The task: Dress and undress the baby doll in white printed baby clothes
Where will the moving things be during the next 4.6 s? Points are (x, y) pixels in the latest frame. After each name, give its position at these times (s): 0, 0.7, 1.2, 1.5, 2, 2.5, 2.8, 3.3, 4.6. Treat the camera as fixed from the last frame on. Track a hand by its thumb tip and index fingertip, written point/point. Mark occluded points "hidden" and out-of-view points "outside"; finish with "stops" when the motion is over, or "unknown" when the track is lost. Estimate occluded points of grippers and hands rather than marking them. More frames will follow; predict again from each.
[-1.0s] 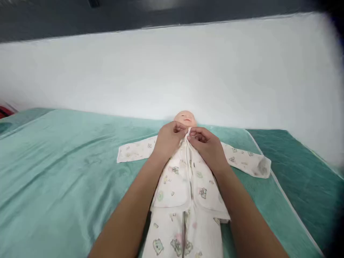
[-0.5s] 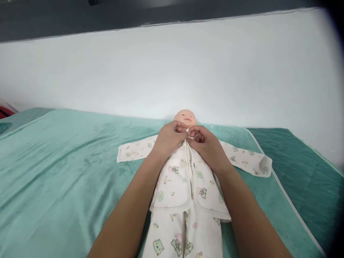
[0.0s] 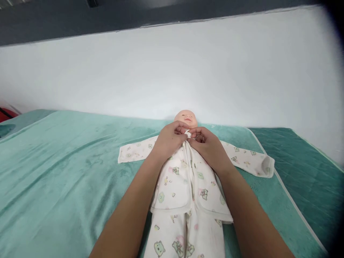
white bear-print button-up baby shirt: (190, 176) (190, 175) (190, 175) (190, 175) (190, 176) (184, 177) (183, 173) stops
left hand: (187, 136)/(191, 128) (182, 135)/(187, 139) (181, 137)/(190, 134) (180, 136)/(189, 132) (179, 140)/(191, 140) (179, 154)/(184, 149) (180, 150)/(182, 150) (185, 144)/(188, 149) (184, 151)/(188, 150)
right hand: (190, 139)/(189, 134) (194, 133)/(192, 138) (193, 133)/(191, 142) (195, 131)/(194, 143) (197, 134)/(191, 139) (187, 161)/(195, 158) (192, 153)/(192, 154) (195, 148)/(194, 146) (188, 159)/(187, 146)

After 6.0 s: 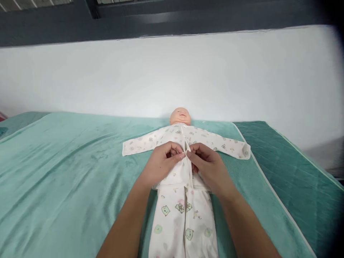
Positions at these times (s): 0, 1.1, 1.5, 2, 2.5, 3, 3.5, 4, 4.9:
left hand: (184, 153)/(182, 155) (184, 152)/(187, 148) (183, 152)/(186, 146) (185, 149)/(184, 147) (155, 142)/(158, 137) (135, 155)/(134, 143) (120, 153)/(126, 142) (120, 160)/(124, 148) (150, 188)/(152, 187)
right hand: (188, 151)/(190, 156) (185, 159)/(184, 155) (188, 153)/(186, 151) (188, 152)/(186, 151) (208, 143)/(207, 134) (229, 156)/(233, 146) (244, 165)/(246, 156) (245, 165)/(247, 155) (215, 191)/(213, 184)

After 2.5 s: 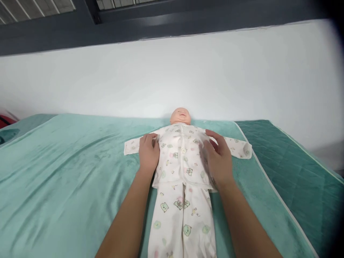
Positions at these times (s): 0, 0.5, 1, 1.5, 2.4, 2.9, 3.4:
left hand: (155, 141)/(158, 136) (135, 154)/(135, 143) (121, 152)/(127, 141) (121, 159)/(125, 147) (149, 185)/(151, 184) (149, 189)/(150, 188) (142, 191)/(149, 189)
right hand: (206, 141)/(205, 133) (229, 155)/(233, 144) (244, 164)/(247, 155) (245, 164)/(247, 154) (213, 189)/(211, 182) (218, 194)/(219, 195) (205, 252)/(204, 225)

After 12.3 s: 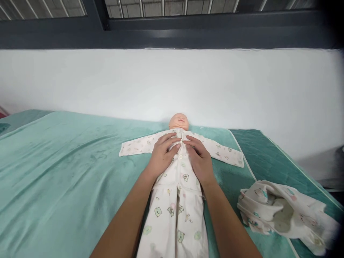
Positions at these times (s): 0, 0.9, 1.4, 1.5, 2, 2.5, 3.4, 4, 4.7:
white bear-print button-up baby shirt: (180, 161) (180, 161) (180, 160) (180, 161) (180, 160) (180, 161) (180, 162) (181, 162) (165, 155)
left hand: (179, 145)/(183, 140) (178, 144)/(184, 138) (177, 146)/(185, 142) (176, 147)/(186, 145) (181, 155)/(182, 156) (181, 158)/(180, 158) (180, 159)/(177, 160) (182, 160)/(182, 156) (157, 136)/(155, 138)
right hand: (189, 145)/(184, 143) (185, 142)/(184, 142) (189, 139)/(187, 140) (191, 138)/(187, 141) (185, 155)/(184, 158) (183, 158)/(183, 159) (184, 159)/(184, 159) (183, 157)/(184, 157) (214, 144)/(208, 146)

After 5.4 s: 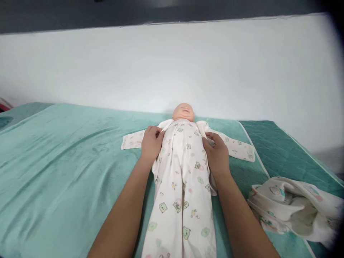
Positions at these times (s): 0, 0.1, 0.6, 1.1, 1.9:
white bear-print button-up baby shirt: (163, 143) (161, 143) (158, 147) (157, 152) (155, 155)
left hand: (163, 131)/(163, 134) (159, 131)/(159, 134) (159, 131)/(162, 128) (157, 133)/(165, 124) (160, 134)/(167, 123)
right hand: (205, 138)/(204, 134) (205, 139)/(203, 136) (214, 141)/(209, 131) (207, 140)/(203, 127) (202, 138)/(195, 125)

